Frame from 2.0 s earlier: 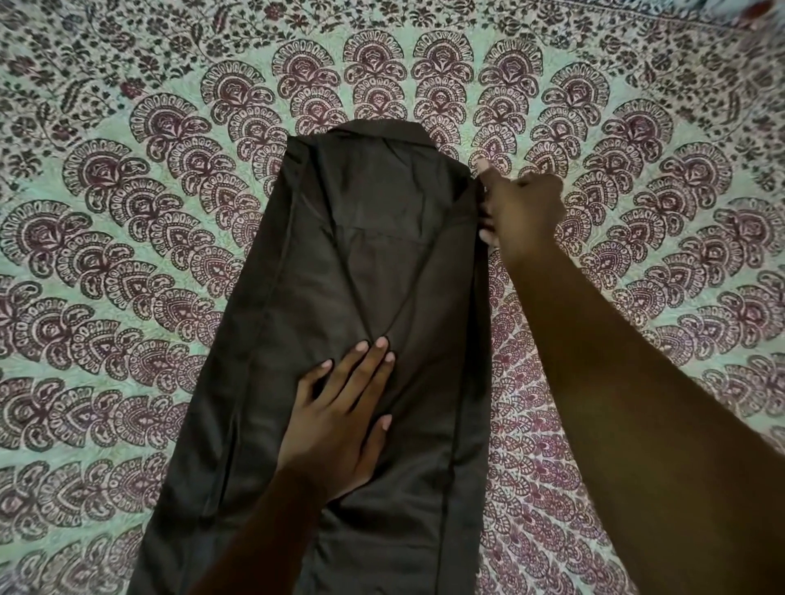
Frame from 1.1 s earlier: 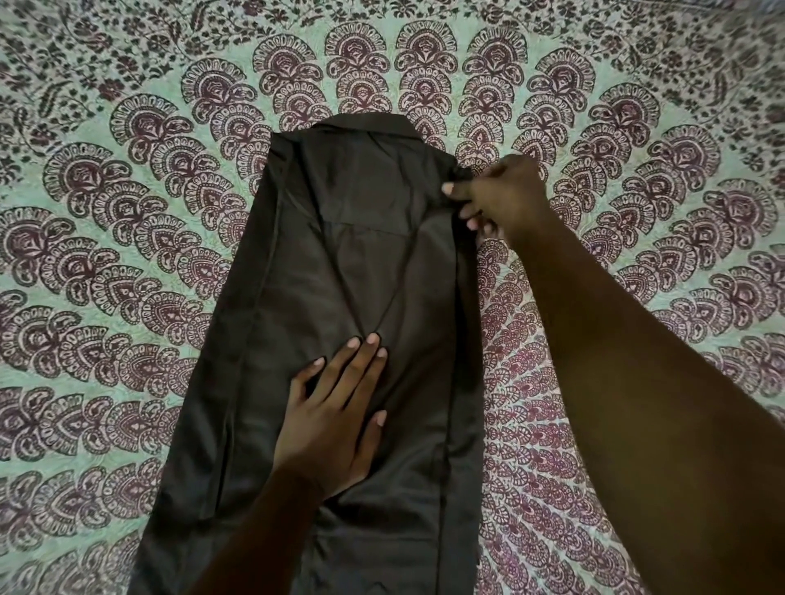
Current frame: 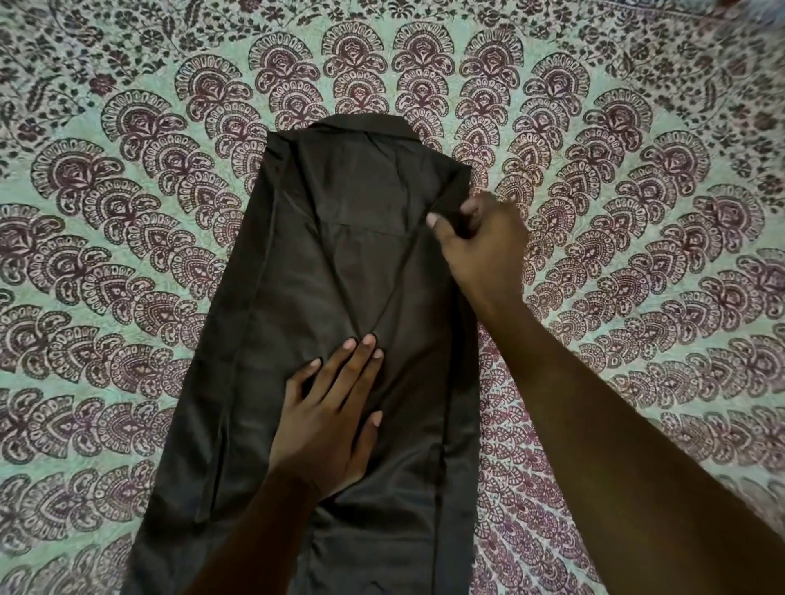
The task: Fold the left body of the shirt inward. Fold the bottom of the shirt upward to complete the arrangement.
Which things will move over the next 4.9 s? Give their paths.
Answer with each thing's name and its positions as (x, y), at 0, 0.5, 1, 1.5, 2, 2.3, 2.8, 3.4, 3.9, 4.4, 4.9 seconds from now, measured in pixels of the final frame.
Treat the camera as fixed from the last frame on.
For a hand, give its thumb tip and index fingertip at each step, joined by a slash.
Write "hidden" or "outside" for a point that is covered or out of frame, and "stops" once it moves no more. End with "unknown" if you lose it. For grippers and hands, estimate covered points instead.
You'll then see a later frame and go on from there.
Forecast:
dark brown button-up shirt: (337, 374) (335, 383) (332, 438) (318, 507) (315, 519) (312, 518) (313, 520) (308, 507) (281, 546) (332, 411) (331, 406)
left hand: (373, 411)/(370, 353) (372, 409)/(369, 351) (368, 426)/(367, 370) (337, 568)/(295, 495) outside outside outside outside outside (174, 472)/(183, 472) (262, 518)/(271, 440)
right hand: (435, 220)/(461, 222) (432, 273)/(470, 269) (408, 437)/(450, 458) outside outside outside outside outside outside (460, 502)/(464, 515) (307, 549)/(327, 485)

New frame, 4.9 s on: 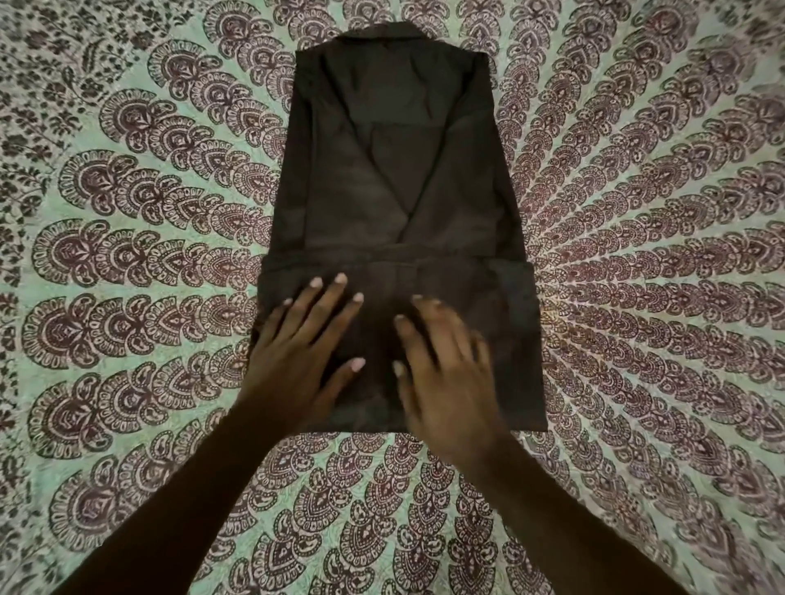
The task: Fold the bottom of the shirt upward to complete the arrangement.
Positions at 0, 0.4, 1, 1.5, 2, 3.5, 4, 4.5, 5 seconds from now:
dark brown button-up shirt: (400, 252) (400, 249) (393, 247) (388, 118) (398, 127) (395, 114) (401, 100) (218, 148) outside
left hand: (357, 357)/(351, 297) (359, 349)/(338, 278) (284, 422)/(296, 387) (240, 77)/(227, 58) (300, 23)/(287, 7) (314, 174)/(288, 176) (315, 182)/(314, 167) (71, 165)/(134, 164) outside
right hand: (402, 362)/(408, 317) (451, 341)/(466, 280) (498, 420)/(491, 376) (545, 106)/(542, 89) (502, 42)/(518, 19) (273, 92)/(337, 99) (331, 118)/(349, 93) (116, 95)/(117, 33) outside

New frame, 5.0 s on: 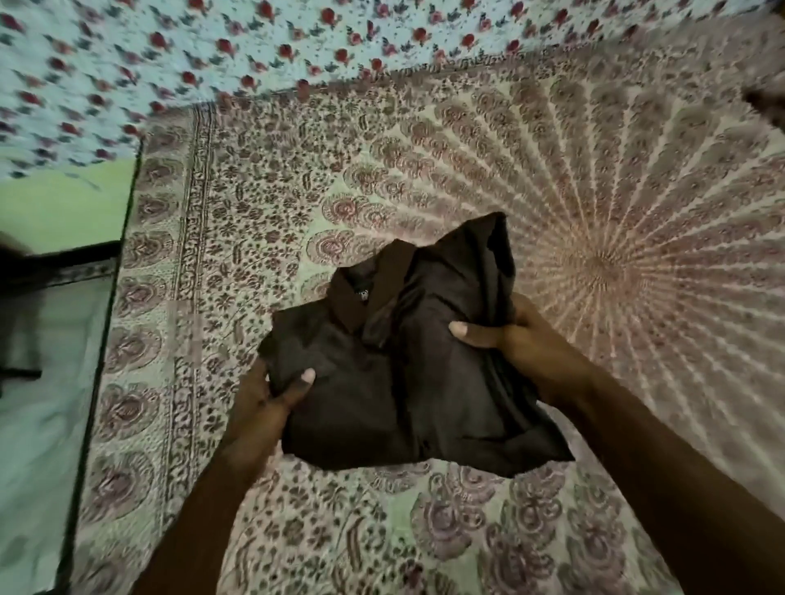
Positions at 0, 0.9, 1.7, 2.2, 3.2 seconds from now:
dark brown button-up shirt: (411, 362) (210, 528) (227, 532) (200, 541) (222, 530)
left hand: (319, 372)/(303, 342) outside/(78, 564) (117, 509)/(110, 506) (148, 531)/(134, 496) (163, 561)/(126, 525)
right hand: (455, 327)/(444, 305) outside/(322, 525) (289, 450)/(312, 433) (248, 479)/(279, 437) (285, 575)/(311, 505)

